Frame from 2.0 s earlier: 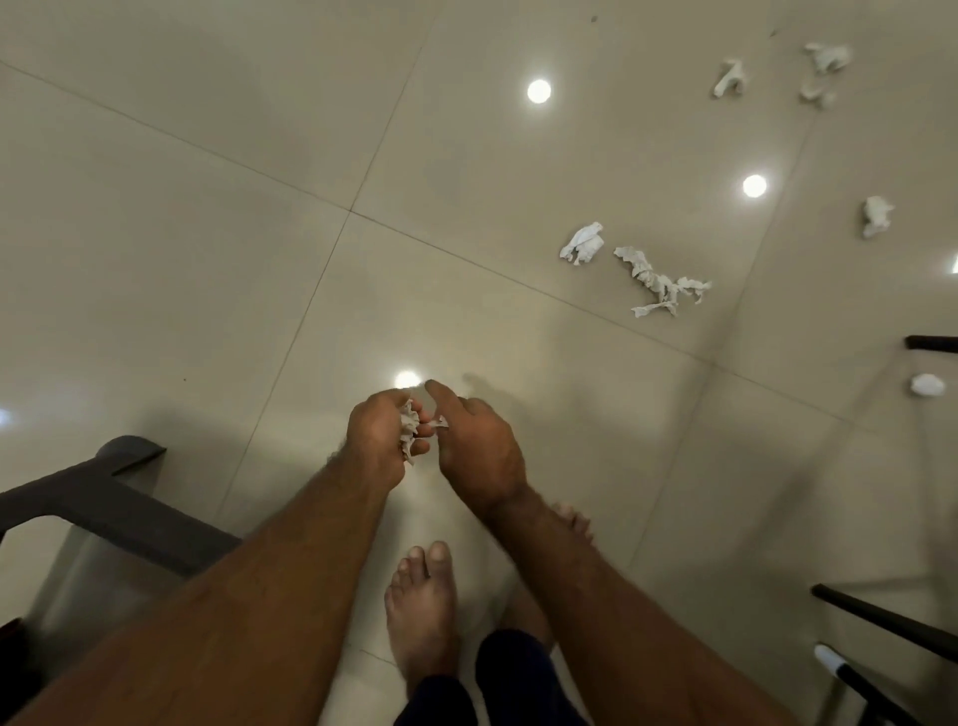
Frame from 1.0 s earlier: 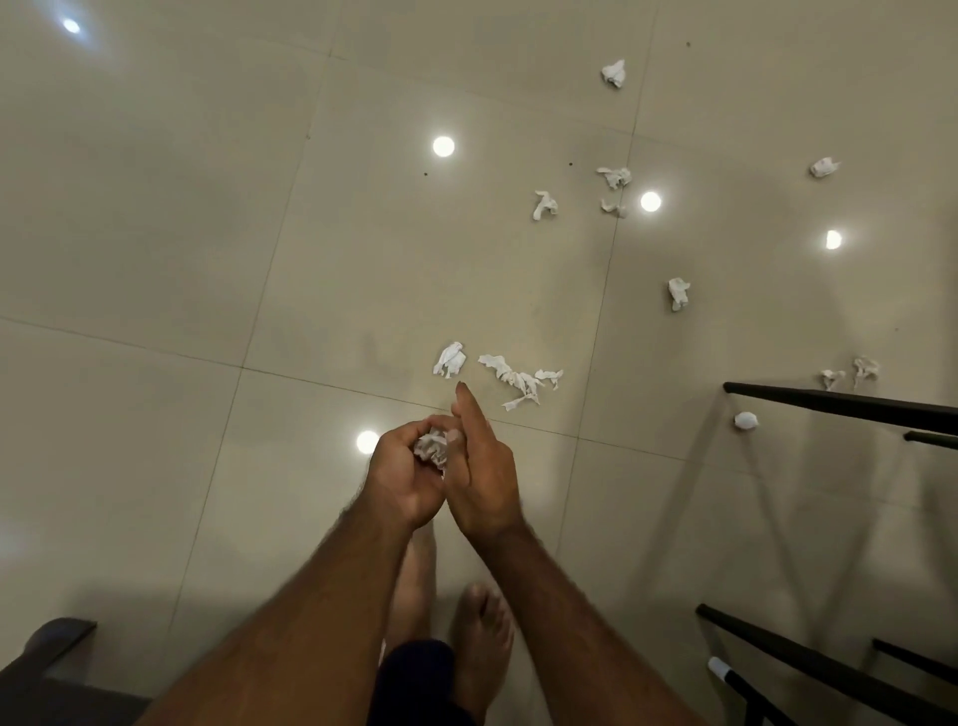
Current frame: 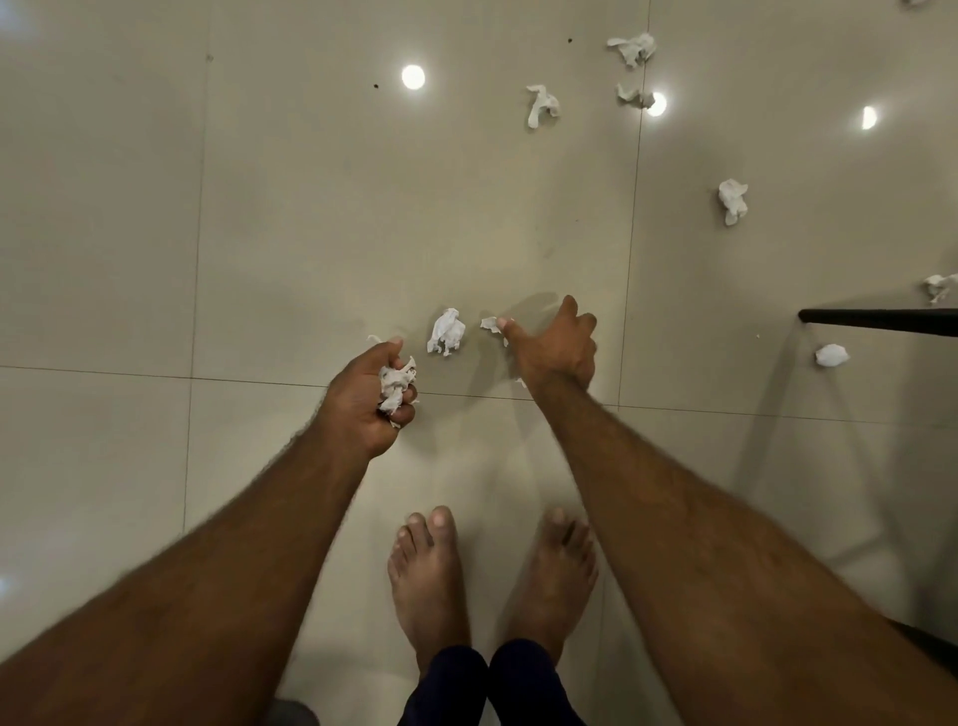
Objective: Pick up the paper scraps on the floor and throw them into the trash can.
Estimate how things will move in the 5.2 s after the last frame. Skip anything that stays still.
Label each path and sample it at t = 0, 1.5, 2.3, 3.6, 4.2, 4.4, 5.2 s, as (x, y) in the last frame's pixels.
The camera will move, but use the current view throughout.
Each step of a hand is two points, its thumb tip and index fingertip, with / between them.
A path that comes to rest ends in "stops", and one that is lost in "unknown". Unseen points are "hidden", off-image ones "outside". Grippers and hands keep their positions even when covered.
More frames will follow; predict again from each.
bunch of crumpled paper scraps: (395, 386) (533, 374) (646, 278) (626, 209) (595, 162) (570, 152) (484, 138)
round paper wad: (831, 355) (831, 355) (831, 355) (785, 307) hidden hidden hidden
oblong crumpled paper scrap: (732, 201) (732, 201) (732, 201) (732, 201) (713, 205) (701, 178) hidden
left hand: (403, 346)/(394, 369) (517, 324)/(577, 335) (694, 244)/(675, 256) (644, 192)/(644, 197) (608, 147)/(609, 152) (583, 135)/(584, 139) (501, 120)/(500, 123)
right hand: (502, 322)/(562, 308) (559, 363)/(571, 305) (727, 261)/(764, 191) (770, 298)/(784, 293) (732, 209)/(718, 181) (702, 181)/(689, 155) (548, 127)/(525, 86)

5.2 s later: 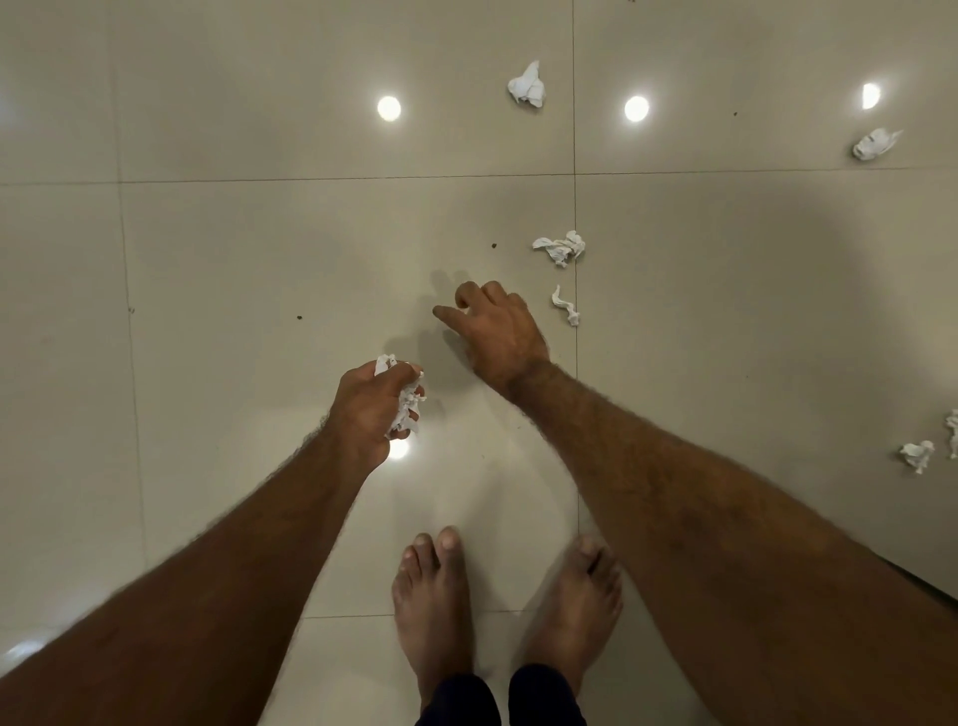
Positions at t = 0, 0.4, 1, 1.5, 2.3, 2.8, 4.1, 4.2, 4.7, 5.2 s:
bunch of crumpled paper scraps: (403, 398) (423, 385) (432, 382) (473, 392) (610, 296) (519, 210) (551, 153) (568, 151) (668, 164) (706, 152)
crumpled paper scrap with tail: (560, 249) (560, 249) (541, 282) (543, 343) hidden hidden hidden hidden hidden hidden
pointed white paper wad: (527, 85) (527, 85) (527, 85) (527, 85) (527, 85) (527, 85) (673, 147) (682, 151) (833, 183) (842, 194)
oval white paper wad: (876, 144) (876, 144) (876, 144) (876, 144) (876, 144) (876, 144) (876, 144) (876, 144) (874, 142) (917, 157)
left hand: (420, 373)/(418, 380) (440, 360)/(437, 366) (445, 356)/(444, 360) (486, 367)/(481, 371) (611, 226)/(639, 252) (530, 161)/(527, 172) (562, 134)/(558, 126) (586, 133)/(581, 122) (681, 144)/(680, 136) (725, 132)/(719, 123)
right hand: (477, 346)/(447, 312) (513, 330)/(496, 319) (553, 301)/(544, 280) (562, 350)/(544, 325) (660, 277)/(654, 186) (602, 153)/(590, 115) (654, 147)/(630, 108) (719, 149)/(704, 113) (850, 183)/(854, 136) (860, 190)/(864, 167)

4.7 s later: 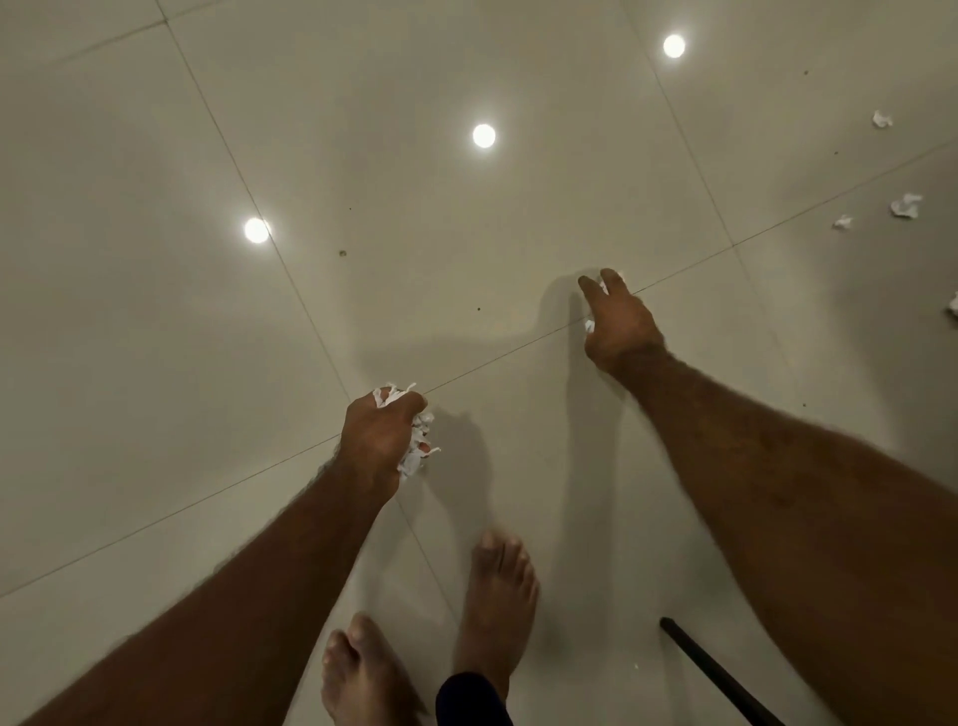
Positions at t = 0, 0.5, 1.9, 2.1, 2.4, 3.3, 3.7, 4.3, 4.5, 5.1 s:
bunch of crumpled paper scraps: (413, 433) (433, 424) (620, 436) (678, 403) (770, 346) (719, 314) (716, 317) (699, 306) (687, 301) (684, 308)
pointed white paper wad: (590, 325) (596, 345) hidden hidden hidden hidden hidden hidden hidden hidden
oval white paper wad: (603, 286) (636, 302) (667, 423) hidden hidden hidden hidden hidden hidden hidden
small crumpled paper scrap: (771, 525) (771, 525) (771, 525) (771, 525) (771, 525) (779, 518) (769, 508) (742, 446) (732, 423) (697, 343)
ragged twisted paper scrap: (800, 482) (800, 482) (800, 482) (800, 482) (800, 482) (800, 482) (800, 482) (781, 466) (753, 462) (699, 365)
left hand: (418, 406)/(412, 404) (444, 395)/(434, 393) (660, 391)/(660, 400) (752, 364)/(750, 362) (831, 340)/(826, 337) (726, 338)/(735, 324) (722, 338)/(740, 330) (699, 328)/(716, 316) (690, 321)/(707, 309) (716, 312)/(713, 304)
right hand: (598, 331)/(585, 286) (603, 349)/(600, 321) (658, 442)/(672, 364) (699, 398)/(743, 316) (816, 333)/(857, 298) (780, 516)/(806, 525) (769, 519)/(793, 504) (779, 474)/(799, 462) (770, 479)/(774, 458) (701, 337)/(739, 332)

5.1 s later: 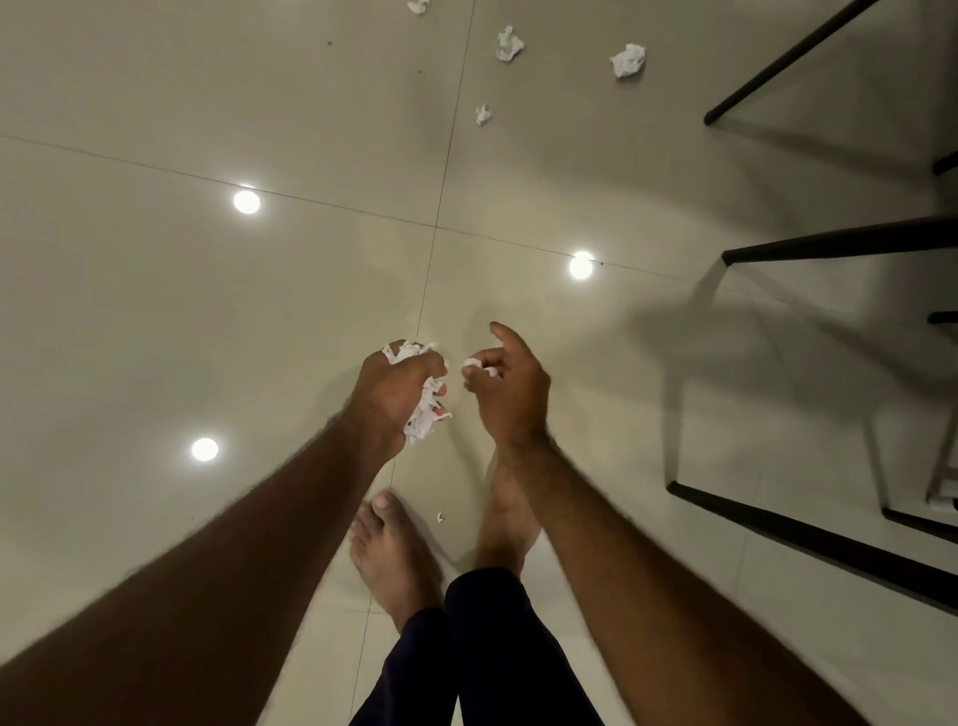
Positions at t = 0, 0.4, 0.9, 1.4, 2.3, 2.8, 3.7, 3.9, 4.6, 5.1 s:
bunch of crumpled paper scraps: (424, 394) (408, 387) (370, 413) (328, 431) (325, 287) (344, 101) (365, 58) (374, 38) (397, 16) outside
tiny paper crumb: (440, 516) (440, 516) (440, 516) (426, 495) hidden hidden hidden hidden hidden hidden
left hand: (445, 370)/(439, 364) (426, 368)/(425, 357) (389, 400)/(379, 389) (345, 417)/(325, 417) (360, 288)/(335, 276) (376, 100)/(362, 78) (386, 54)/(374, 56) (398, 32)/(384, 33) (422, 11)/(406, 10) (449, 2)/outside
right hand: (465, 369)/(486, 329) (429, 386)/(450, 319) (443, 454)/(438, 402) (434, 523)/(417, 491) (550, 321)/(523, 304) (548, 162)/(525, 154) (486, 116)/(474, 99) (496, 99)/(481, 72) (541, 54)/(524, 31) (630, 49)/(618, 28)

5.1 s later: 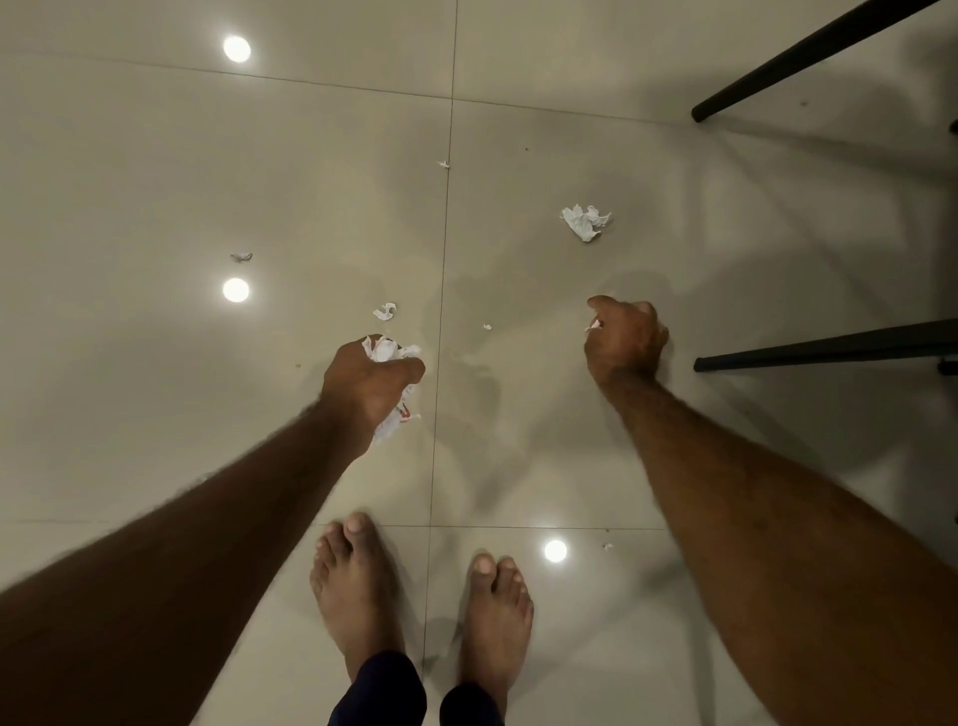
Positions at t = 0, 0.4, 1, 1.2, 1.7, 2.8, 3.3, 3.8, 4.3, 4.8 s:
bunch of crumpled paper scraps: (395, 380) (390, 379) (407, 396) (368, 394) (390, 332) (293, 341) (240, 375) (229, 368) (200, 355) (246, 328)
crumpled paper ball: (596, 323) (582, 339) (464, 361) hidden hidden hidden hidden hidden hidden hidden
large crumpled paper scrap: (585, 222) (585, 222) (585, 222) (585, 222) (585, 222) (480, 314) (396, 317) (330, 308) (363, 291) (402, 270)
left hand: (417, 376)/(394, 367) (416, 374)/(392, 364) (441, 349)/(445, 324) (412, 370)/(417, 347) (420, 302)/(415, 288) (314, 306)/(302, 304) (258, 340)/(245, 336) (243, 333)/(232, 328) (213, 322)/(204, 327) (258, 297)/(253, 297)
right hand: (609, 329)/(594, 302) (591, 347)/(581, 321) (447, 365)/(453, 304) (401, 388)/(383, 282) (475, 311)/(468, 221) (494, 325)/(478, 304) (418, 328)/(392, 311) (354, 314)/(324, 303) (273, 274)/(246, 279) (307, 307)/(290, 305)

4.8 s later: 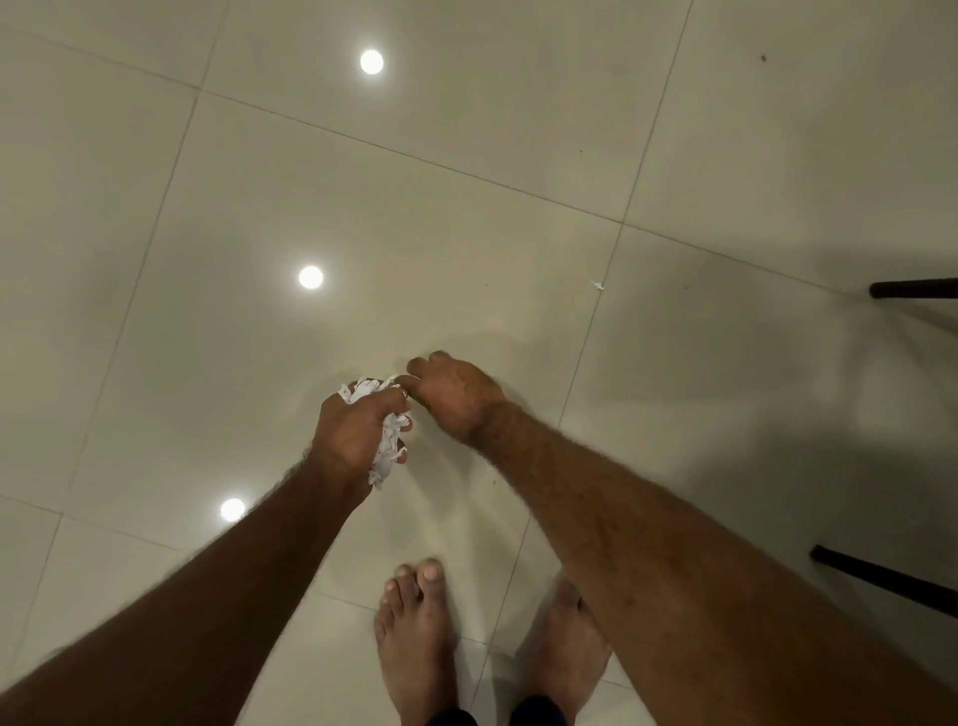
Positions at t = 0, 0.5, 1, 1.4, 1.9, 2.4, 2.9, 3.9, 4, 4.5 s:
bunch of crumpled paper scraps: (383, 428) (424, 404) (478, 231) (474, 223) (505, 225) (516, 208) outside hidden hidden hidden
large crumpled paper scrap: (544, 400) (595, 396) (635, 295) (636, 284) (638, 271) (640, 258) (729, 52) hidden hidden hidden
left hand: (402, 398)/(397, 398) (455, 354)/(444, 352) (524, 186)/(505, 189) (506, 204)/(498, 198) (533, 204)/(530, 196) (549, 186)/(543, 180) outside unknown
right hand: (433, 400)/(416, 393) (612, 403)/(590, 367) (650, 299)/(626, 275) (613, 301)/(591, 285) (604, 317)/(587, 296) (656, 263)/(635, 238) (757, 40)/(715, 24) unknown

